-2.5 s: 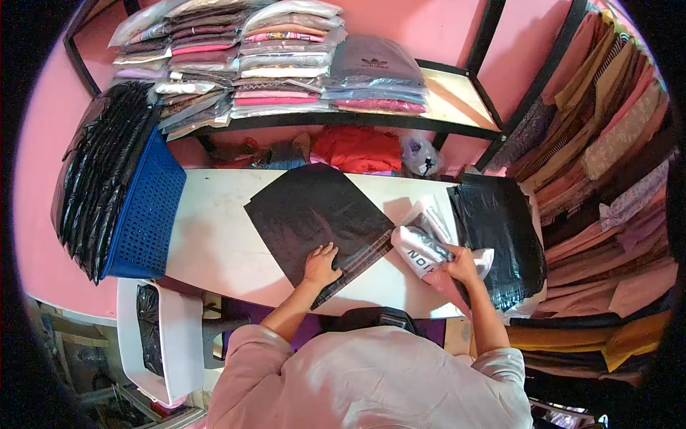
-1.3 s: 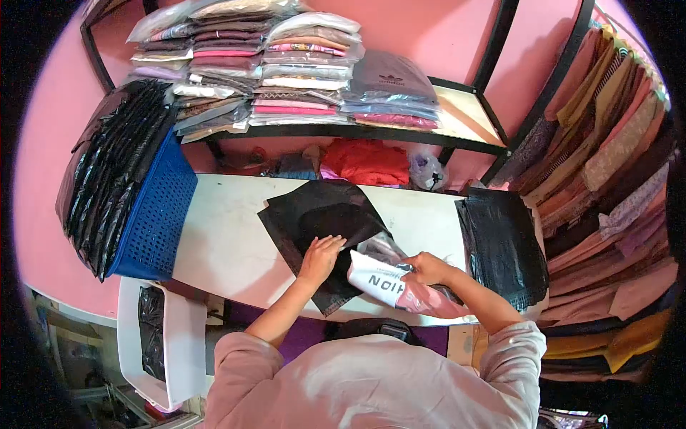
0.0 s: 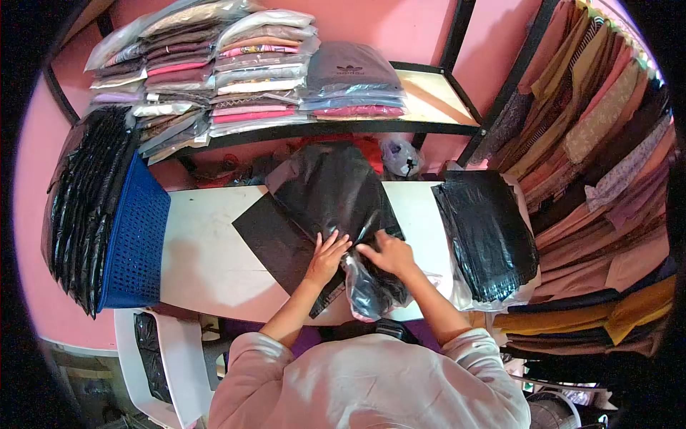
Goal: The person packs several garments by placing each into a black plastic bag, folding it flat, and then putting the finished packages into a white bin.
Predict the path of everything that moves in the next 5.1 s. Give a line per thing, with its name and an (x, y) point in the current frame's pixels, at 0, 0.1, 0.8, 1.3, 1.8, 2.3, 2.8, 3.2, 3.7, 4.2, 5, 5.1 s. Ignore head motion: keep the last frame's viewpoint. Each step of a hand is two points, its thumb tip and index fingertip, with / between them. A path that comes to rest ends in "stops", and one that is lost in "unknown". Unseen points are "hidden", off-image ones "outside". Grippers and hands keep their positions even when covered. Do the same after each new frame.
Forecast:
plastic-wrapped pink, white and black garment: (370, 284) (373, 279) (369, 272) (368, 281) (380, 309) (393, 284) (459, 200) (474, 182) (396, 260) hidden hidden hidden
black plastic mailer bag: (334, 195) (331, 195) (355, 199) (355, 211) (395, 239) (409, 223) (452, 168) (439, 220) (398, 210) (389, 234) stops
left hand: (342, 253)/(350, 243) (338, 254)/(346, 241) (323, 251)/(324, 243) (325, 264)/(323, 263) (348, 286)/(344, 285) (354, 256)/(355, 258) (354, 151)/(363, 168) (349, 146)/(350, 167) (336, 259)/(326, 262) (341, 285)/(331, 277) (341, 286)/(334, 266) (339, 286)/(334, 266)
right hand: (364, 249)/(381, 237) (383, 244)/(392, 225) (409, 241)/(420, 239) (409, 237)/(404, 233) (431, 300)/(430, 301) (440, 272)/(428, 279) (517, 197)/(512, 204) (522, 168)/(514, 184) (451, 264)/(451, 272) (430, 286)/(437, 277) (426, 279)/(431, 278) (426, 276)/(430, 280)

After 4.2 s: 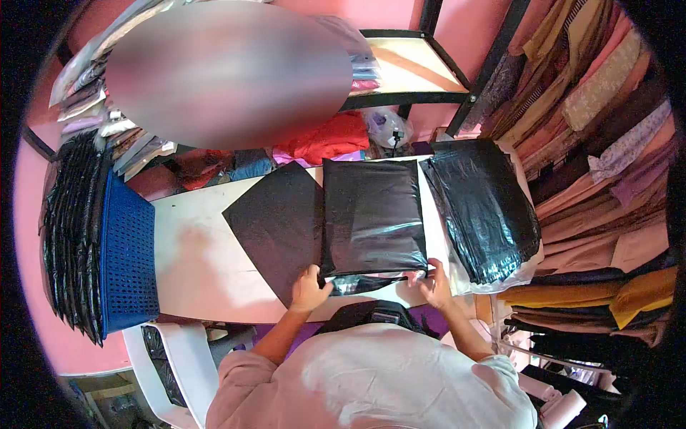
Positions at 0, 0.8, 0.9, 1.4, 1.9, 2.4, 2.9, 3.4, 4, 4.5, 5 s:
left hand: (328, 280)/(317, 273) (328, 280)/(319, 261) (327, 280)/(319, 260) (331, 277)/(331, 263) (330, 280)/(331, 280) (367, 242)/(353, 216) (365, 244)/(343, 220) (360, 194)/(345, 174) (347, 268)/(354, 246) (339, 304)/(343, 291) (335, 295)/(341, 291)
right hand: (422, 275)/(429, 265) (418, 266)/(424, 264) (418, 262)/(423, 266) (419, 265)/(427, 263) (426, 268)/(426, 264) (387, 239)/(399, 211) (389, 240)/(404, 211) (372, 190)/(380, 166) (412, 256)/(412, 231) (390, 288)/(382, 275) (420, 286)/(417, 280)

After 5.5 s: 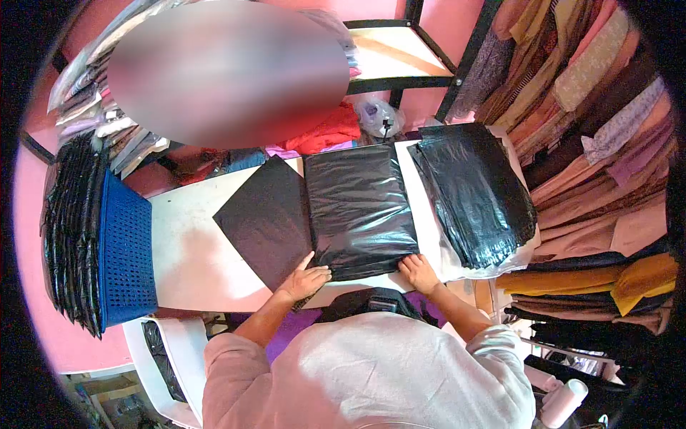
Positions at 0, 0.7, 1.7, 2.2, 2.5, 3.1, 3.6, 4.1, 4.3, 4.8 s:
black plastic mailer bag: (360, 210) (360, 207) (358, 202) (358, 203) (357, 204) (354, 192) (356, 209) (355, 233) (354, 238) (321, 257)
left hand: (324, 281)/(329, 277) (319, 272)/(319, 272) (320, 250)/(314, 256) (322, 263)/(320, 258) (327, 271)/(323, 259) (318, 246)/(314, 241) (277, 150)/(280, 164) (320, 214)/(309, 208) (326, 219)/(312, 214) (292, 240)/(285, 221)
right hand: (406, 274)/(401, 264) (422, 263)/(421, 261) (407, 240)/(413, 244) (409, 263)/(404, 249) (405, 259)/(403, 245) (416, 211)/(412, 203) (411, 129)/(414, 116) (407, 226)/(422, 216) (406, 274)/(415, 264) (390, 296)/(393, 272)

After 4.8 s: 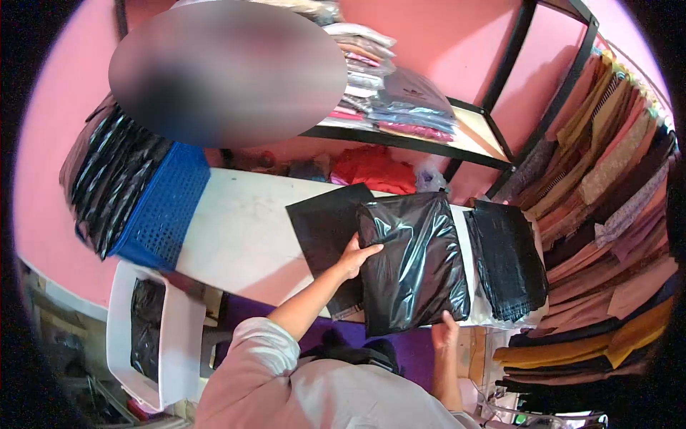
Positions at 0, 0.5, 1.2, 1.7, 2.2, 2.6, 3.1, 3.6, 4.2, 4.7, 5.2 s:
black plastic mailer bag: (413, 263) (321, 319) (150, 342) (131, 345) (144, 309) (146, 311) (147, 311) (145, 305) stops
black plastic mailer bag: (330, 236) (330, 236) (330, 236) (330, 236) (330, 236) (330, 236) (330, 236) (330, 236) (330, 236) (351, 239) (347, 237)
left hand: (381, 247)/(373, 232) (280, 311)/(269, 292) (123, 343)/(123, 331) (117, 343)/(119, 336) (130, 318)/(137, 319) (143, 322)/(128, 316) (150, 328)/(140, 318) (141, 337)/(140, 332) (317, 347)/(320, 330) (316, 296)/(314, 286) (336, 265)/(330, 244)
right hand: (447, 314)/(447, 298) (377, 352)/(390, 331) (183, 365)/(185, 348) (141, 343)/(141, 332) (156, 308)/(160, 294) (171, 337)/(163, 309) (165, 341)/(162, 327) (257, 379)/(256, 374) (375, 369)/(375, 360) (379, 300)/(384, 283) (392, 220)/(392, 214)

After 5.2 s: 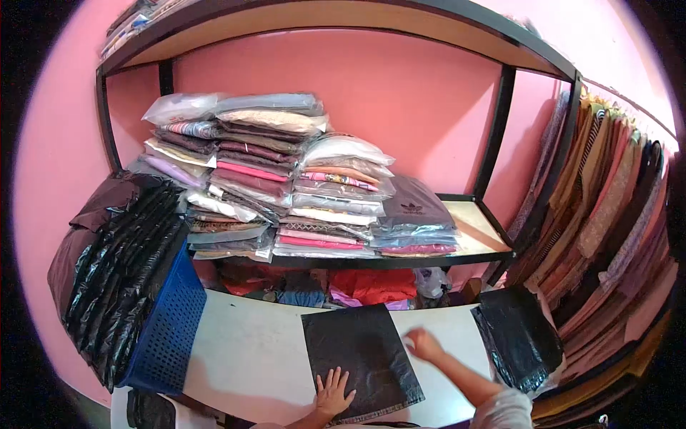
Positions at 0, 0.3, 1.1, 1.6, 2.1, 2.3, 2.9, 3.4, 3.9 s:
plastic-wrapped white Nike garment: (346, 148) (346, 148) (347, 148) (377, 148) (408, 176) (416, 163) (520, 212) (454, 355) (448, 361)
right hand: (405, 345)/(404, 339) (377, 188)/(370, 171) (369, 151)/(367, 145) (417, 151)/(411, 141) (428, 200)/(426, 182) (442, 175)/(438, 159) (547, 191)/(545, 176) (466, 396)/(459, 392) (476, 360)/(486, 355)

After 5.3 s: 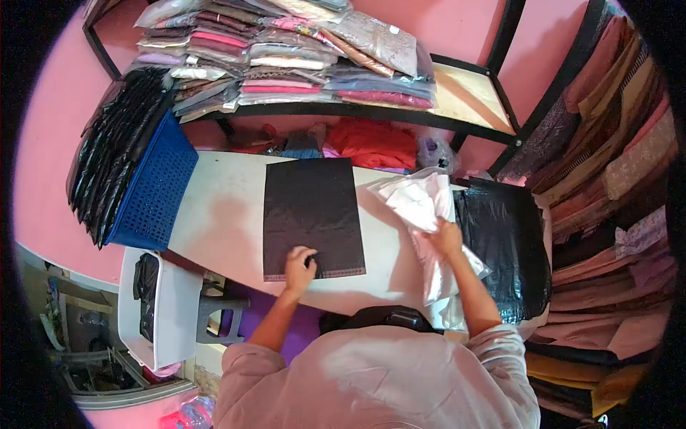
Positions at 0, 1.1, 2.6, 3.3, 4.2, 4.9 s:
black plastic mailer bag: (313, 218) (329, 219) (347, 215) (341, 209) (337, 200) (376, 234)
plastic-wrapped white Nike garment: (434, 231) (348, 323) (373, 297) (356, 295) (366, 274) (355, 305)
left hand: (315, 263)/(317, 251) (318, 250)/(320, 242) (314, 269)/(318, 258) (329, 264)/(323, 253) (328, 248)/(328, 242) (325, 276)/(326, 267)
right hand: (424, 235)/(436, 222) (382, 355)/(374, 339) (364, 295)/(379, 284) (345, 272)/(362, 268) (397, 223)/(397, 209) (409, 303)/(409, 302)

